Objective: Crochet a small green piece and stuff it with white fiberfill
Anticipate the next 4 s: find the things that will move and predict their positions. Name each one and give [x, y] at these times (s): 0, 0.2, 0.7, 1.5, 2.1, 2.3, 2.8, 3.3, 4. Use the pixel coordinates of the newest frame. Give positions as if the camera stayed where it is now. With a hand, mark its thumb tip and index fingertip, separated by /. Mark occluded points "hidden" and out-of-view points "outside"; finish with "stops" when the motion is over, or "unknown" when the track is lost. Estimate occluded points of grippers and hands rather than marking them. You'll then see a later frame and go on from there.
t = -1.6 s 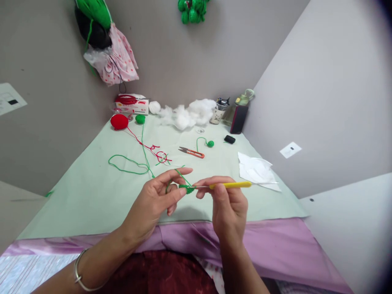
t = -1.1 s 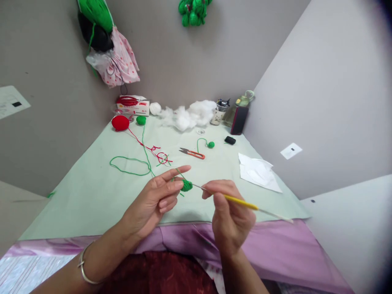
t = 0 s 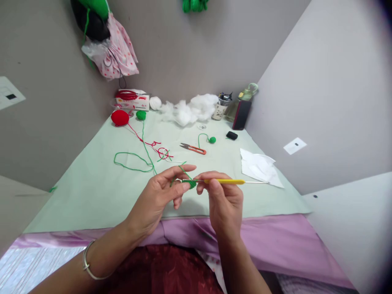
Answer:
yellow-handled crochet hook: [227, 181] [225, 181] [228, 176] [233, 185] [239, 186] [215, 222] [231, 192] [226, 188] [204, 224]
left hand: [193, 181]/[195, 168] [191, 182]/[193, 169] [192, 182]/[194, 169] [191, 179]/[191, 163] [192, 181]/[192, 165] [192, 183]/[186, 160] [196, 183]/[190, 161] [197, 182]/[196, 166] [196, 185]/[191, 164]
right hand: [210, 179]/[202, 178] [208, 179]/[199, 179] [217, 174]/[207, 177] [216, 182]/[205, 182] [220, 183]/[207, 181] [198, 199]/[189, 190] [205, 186]/[198, 181] [210, 181]/[202, 180] [197, 200]/[188, 191]

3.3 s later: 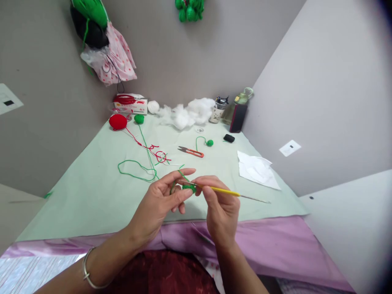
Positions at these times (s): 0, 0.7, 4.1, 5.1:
yellow-handled crochet hook: [223, 191] [201, 228] [219, 186] [172, 203]
small green crochet piece: [189, 188] [186, 190] [193, 206] [147, 189]
green yarn strand: [151, 163] [151, 164] [133, 174] [141, 160]
left hand: [194, 186]/[194, 169] [193, 189]/[189, 167] [100, 200]/[157, 214] [151, 170]/[157, 166]
right hand: [207, 185]/[199, 184] [194, 203]/[185, 195] [213, 183]/[202, 191] [176, 199]/[173, 182]

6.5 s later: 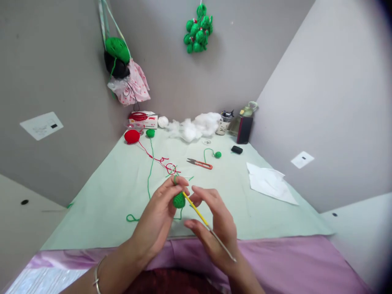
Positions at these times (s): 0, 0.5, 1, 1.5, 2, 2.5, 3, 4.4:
yellow-handled crochet hook: [197, 212] [218, 200] [229, 224] [240, 205] [237, 227] [230, 203] [232, 198] [246, 215]
small green crochet piece: [179, 200] [193, 202] [197, 200] [196, 198] [190, 197] [195, 199] [199, 199] [195, 199]
left hand: [186, 184]/[186, 186] [197, 199]/[194, 179] [198, 198]/[194, 173] [199, 195]/[197, 176] [196, 198]/[192, 179] [199, 197]/[197, 176] [200, 196]/[200, 178] [197, 195]/[196, 196]
right hand: [187, 217]/[194, 187] [202, 200]/[201, 197] [209, 202]/[201, 198] [221, 199]/[211, 198] [206, 211]/[196, 204] [211, 197]/[201, 198] [216, 192]/[206, 193] [219, 204]/[208, 201]

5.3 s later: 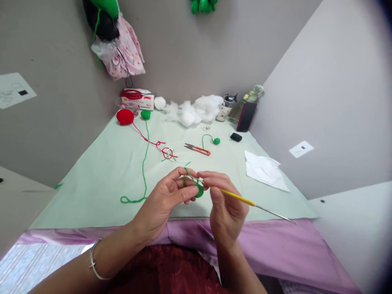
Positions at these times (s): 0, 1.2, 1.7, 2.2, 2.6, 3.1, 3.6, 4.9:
yellow-handled crochet hook: [238, 198] [245, 199] [217, 219] [234, 179] [236, 180] [234, 178] [243, 187] [233, 184]
small green crochet piece: [198, 190] [190, 184] [191, 189] [193, 183] [192, 186] [194, 183] [189, 183] [194, 184]
green yarn strand: [143, 166] [144, 167] [142, 167] [143, 166] [145, 166] [147, 163] [147, 163] [157, 162]
left hand: [201, 185]/[198, 178] [194, 179]/[195, 166] [195, 177]/[197, 163] [193, 181]/[195, 164] [195, 182]/[198, 160] [192, 182]/[194, 164] [189, 184]/[192, 164] [197, 184]/[199, 166]
right hand: [212, 186]/[202, 183] [214, 186]/[203, 183] [202, 191]/[193, 186] [216, 176]/[206, 177] [219, 175]/[210, 178] [216, 176]/[208, 179] [220, 181]/[207, 180] [211, 178]/[203, 178]

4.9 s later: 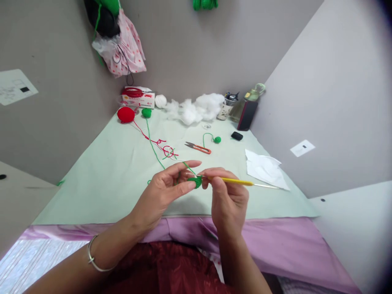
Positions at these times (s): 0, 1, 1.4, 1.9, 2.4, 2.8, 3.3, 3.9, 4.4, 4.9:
yellow-handled crochet hook: [234, 181] [242, 183] [242, 183] [212, 216] [231, 180] [233, 175] [245, 189] [242, 181] [233, 173] [238, 201]
small green crochet piece: [195, 181] [195, 182] [191, 180] [190, 180] [192, 180] [187, 179] [191, 178] [188, 174] [191, 180] [184, 179]
green yarn strand: [158, 159] [159, 159] [159, 159] [159, 159] [159, 160] [159, 160] [162, 159] [168, 158] [164, 158] [163, 158]
left hand: [198, 181]/[200, 163] [198, 180]/[197, 158] [194, 179]/[195, 159] [197, 177]/[196, 160] [194, 180]/[196, 162] [189, 179]/[192, 161] [194, 175]/[196, 160] [193, 172]/[196, 161] [191, 178]/[193, 161] [189, 178]/[189, 163]
right hand: [213, 175]/[204, 175] [222, 178]/[210, 178] [221, 178]/[211, 178] [198, 187]/[191, 182] [210, 174]/[203, 174] [217, 174]/[205, 175] [220, 180]/[210, 178] [218, 175]/[208, 173] [219, 171]/[209, 173] [211, 190]/[203, 183]

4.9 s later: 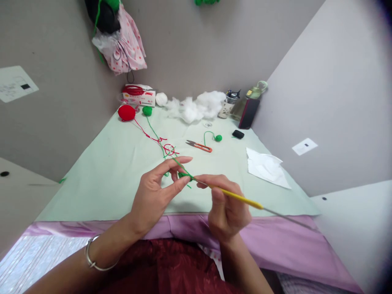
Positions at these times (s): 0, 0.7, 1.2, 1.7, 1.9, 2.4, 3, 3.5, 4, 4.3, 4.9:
yellow-handled crochet hook: [240, 198] [240, 194] [222, 204] [234, 174] [237, 175] [241, 180] [243, 182] [238, 181] [242, 180] [236, 177] [209, 218]
small green crochet piece: [186, 176] [189, 176] [193, 180] [194, 179] [190, 179] [191, 176] [191, 180] [195, 181] [192, 177] [197, 181] [196, 180]
left hand: [191, 176]/[190, 161] [192, 172]/[193, 158] [196, 173]/[199, 160] [193, 175]/[196, 160] [193, 178]/[194, 161] [192, 172]/[191, 155] [194, 178]/[193, 158] [196, 176]/[196, 157] [196, 174]/[198, 161] [197, 177]/[198, 161] [200, 178]/[198, 161]
right hand: [213, 188]/[204, 181] [212, 182]/[203, 178] [205, 183]/[197, 176] [219, 171]/[210, 173] [222, 174]/[210, 175] [220, 175]/[211, 176] [222, 179]/[210, 177] [220, 177]/[210, 177] [222, 176]/[214, 177] [219, 174]/[209, 175] [200, 191]/[192, 186]

